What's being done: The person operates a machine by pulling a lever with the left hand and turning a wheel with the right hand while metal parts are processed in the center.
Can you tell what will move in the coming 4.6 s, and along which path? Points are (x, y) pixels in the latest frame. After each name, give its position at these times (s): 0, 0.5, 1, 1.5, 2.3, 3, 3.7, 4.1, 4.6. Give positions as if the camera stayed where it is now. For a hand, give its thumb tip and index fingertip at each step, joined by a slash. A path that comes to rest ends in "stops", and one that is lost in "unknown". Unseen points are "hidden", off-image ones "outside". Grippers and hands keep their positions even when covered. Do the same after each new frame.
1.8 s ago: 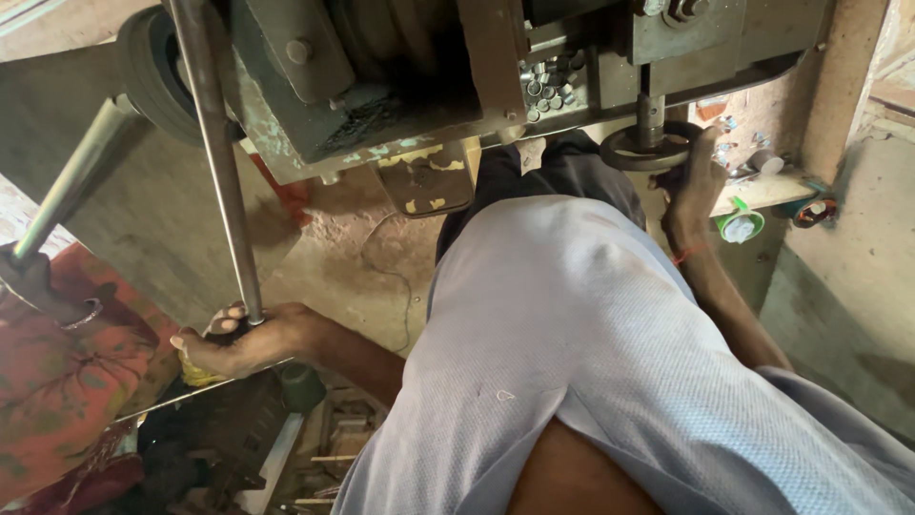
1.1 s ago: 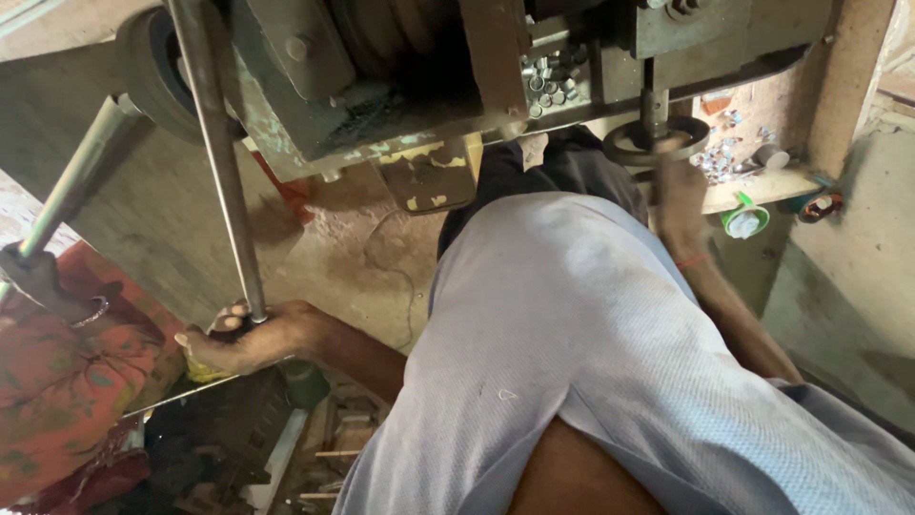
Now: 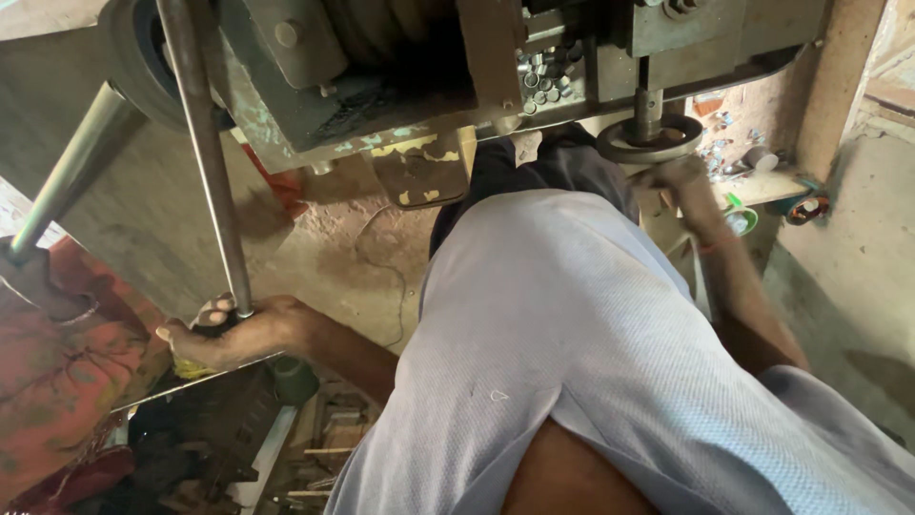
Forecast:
left hand: (172, 339)/(160, 316) (174, 339)/(164, 314) (179, 337)/(171, 314) (177, 337)/(165, 315) (173, 343)/(165, 315) (175, 342)/(162, 316) (175, 342)/(162, 321) (185, 342)/(186, 321) (180, 342)/(161, 321)
right hand: (632, 163)/(623, 175) (712, 132)/(666, 133) (725, 131)/(675, 143) (663, 160)/(657, 164) (656, 151)/(641, 140) (733, 119)/(669, 129) (666, 158)/(655, 163) (630, 148)/(632, 146) (648, 147)/(648, 130)

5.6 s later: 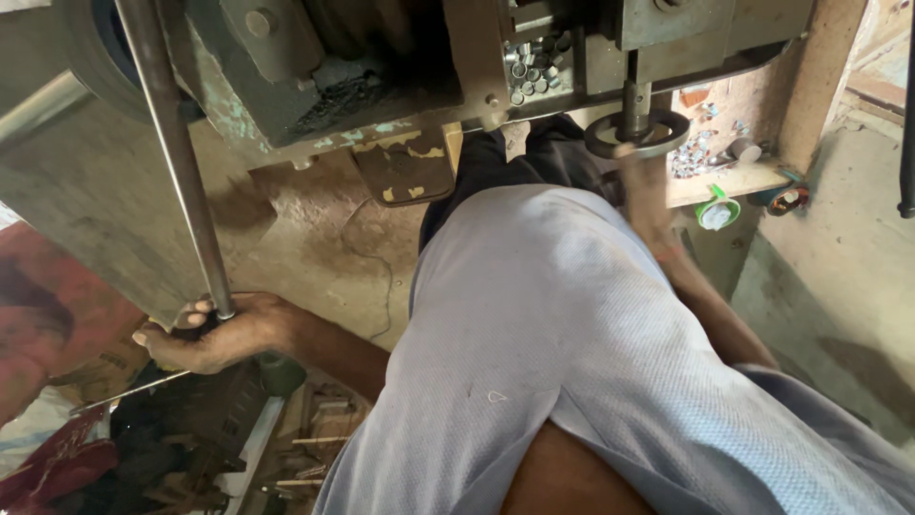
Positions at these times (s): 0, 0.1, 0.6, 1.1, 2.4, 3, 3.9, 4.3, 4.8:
left hand: (155, 336)/(142, 318) (148, 346)/(138, 320) (163, 341)/(171, 320) (154, 343)/(130, 329) (153, 345)/(130, 327) (195, 313)/(171, 327) (152, 346)/(135, 324) (159, 332)/(137, 324) (156, 340)/(134, 326)
right hand: (624, 150)/(622, 142) (589, 152)/(596, 141) (611, 157)/(608, 152) (633, 151)/(622, 132) (586, 153)/(591, 143) (616, 144)/(615, 138) (701, 131)/(652, 131) (722, 117)/(661, 139) (634, 145)/(632, 143)

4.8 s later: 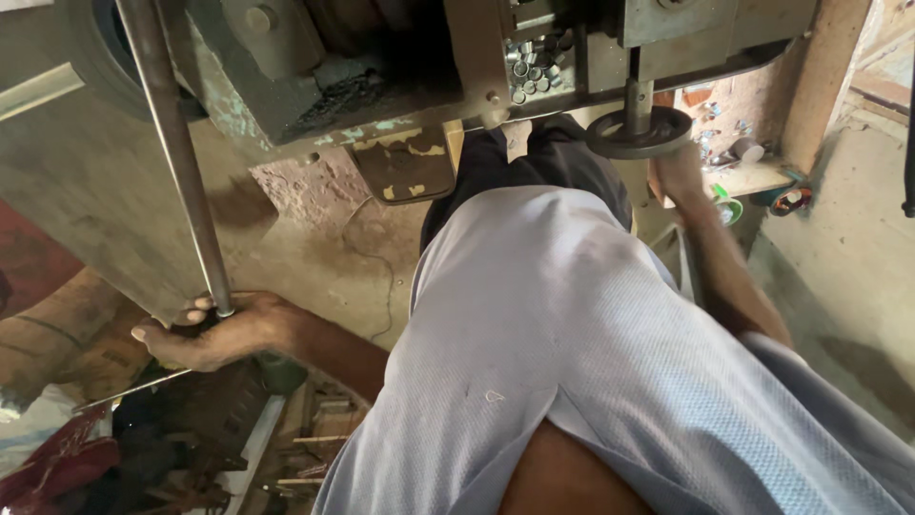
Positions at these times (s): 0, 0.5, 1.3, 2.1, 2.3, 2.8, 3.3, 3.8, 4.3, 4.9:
left hand: (159, 336)/(137, 323) (177, 335)/(154, 318) (161, 325)/(139, 320) (157, 345)/(139, 322) (159, 344)/(149, 319) (158, 346)/(138, 326) (153, 342)/(134, 322) (152, 340)/(135, 320) (155, 340)/(144, 315) (187, 309)/(158, 318)
right hand: (637, 143)/(635, 141) (624, 135)/(621, 134) (697, 129)/(653, 142) (608, 154)/(600, 143) (643, 161)/(635, 166) (606, 157)/(607, 150) (615, 149)/(611, 160) (725, 113)/(662, 135) (611, 147)/(612, 145) (610, 148)/(606, 142)

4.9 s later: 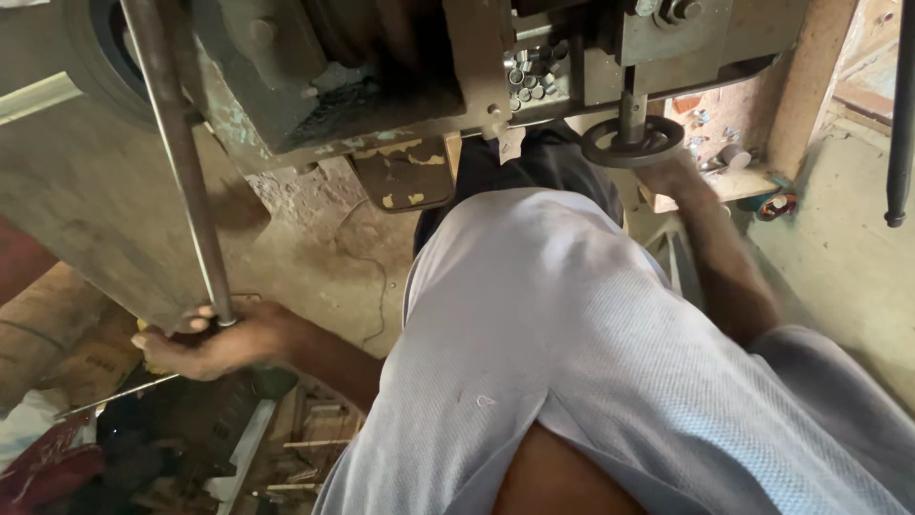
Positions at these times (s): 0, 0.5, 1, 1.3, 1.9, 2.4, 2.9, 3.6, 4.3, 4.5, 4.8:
left hand: (180, 316)/(151, 325) (170, 325)/(145, 328) (140, 351)/(146, 319) (142, 350)/(151, 322) (136, 345)/(142, 320) (144, 349)/(139, 328) (143, 351)/(130, 326) (150, 342)/(130, 322) (168, 341)/(140, 327) (188, 320)/(152, 335) (150, 340)/(125, 331)
right hand: (604, 155)/(600, 149) (606, 156)/(605, 143) (714, 127)/(655, 137) (715, 134)/(661, 144) (624, 178)/(614, 180) (590, 172)/(593, 164) (611, 162)/(605, 161) (698, 132)/(649, 147) (600, 171)/(596, 169) (610, 152)/(604, 143) (624, 162)/(619, 153)

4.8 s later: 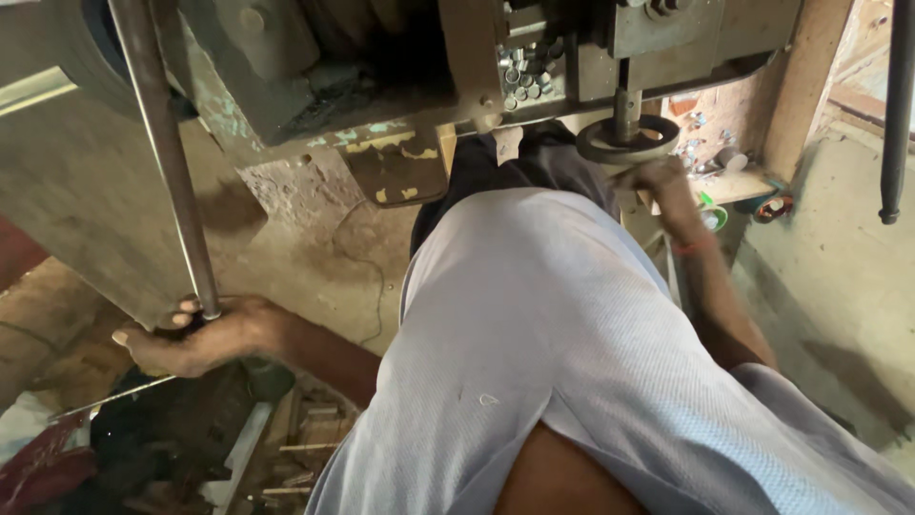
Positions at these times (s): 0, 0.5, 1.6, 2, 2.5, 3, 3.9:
left hand: (142, 335)/(117, 326) (142, 336)/(126, 318) (145, 337)/(122, 317) (159, 323)/(133, 320) (142, 334)/(128, 318) (138, 345)/(142, 315) (166, 324)/(136, 320)
right hand: (620, 160)/(615, 151) (692, 133)/(641, 140) (623, 180)/(614, 181) (593, 155)/(596, 158) (600, 153)/(599, 144) (706, 120)/(647, 126) (599, 172)/(598, 174)

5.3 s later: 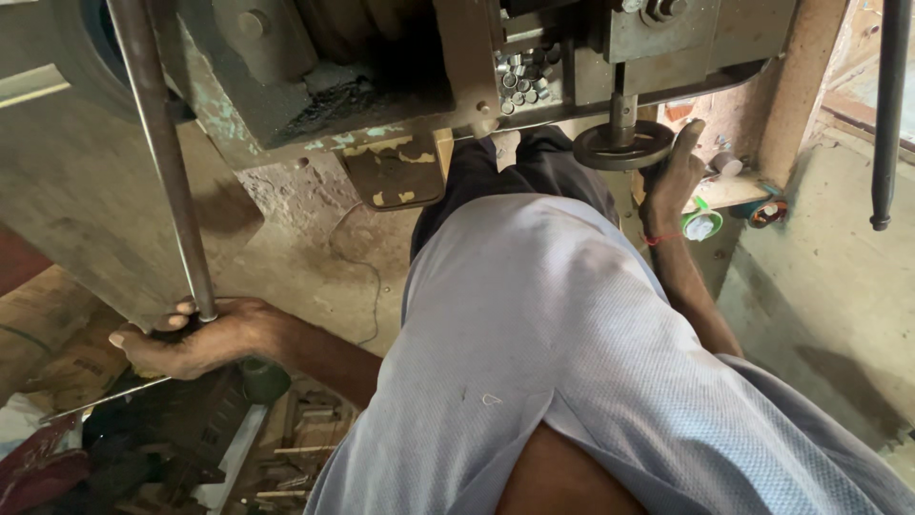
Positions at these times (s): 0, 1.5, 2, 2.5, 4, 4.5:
left hand: (141, 336)/(109, 332) (132, 346)/(131, 316) (132, 347)/(118, 320) (132, 345)/(133, 315) (126, 349)/(120, 320) (120, 348)/(121, 314)
right hand: (702, 125)/(641, 134) (625, 159)/(622, 142) (702, 137)/(646, 134) (657, 150)/(631, 148) (611, 155)/(599, 154) (697, 127)/(638, 134)

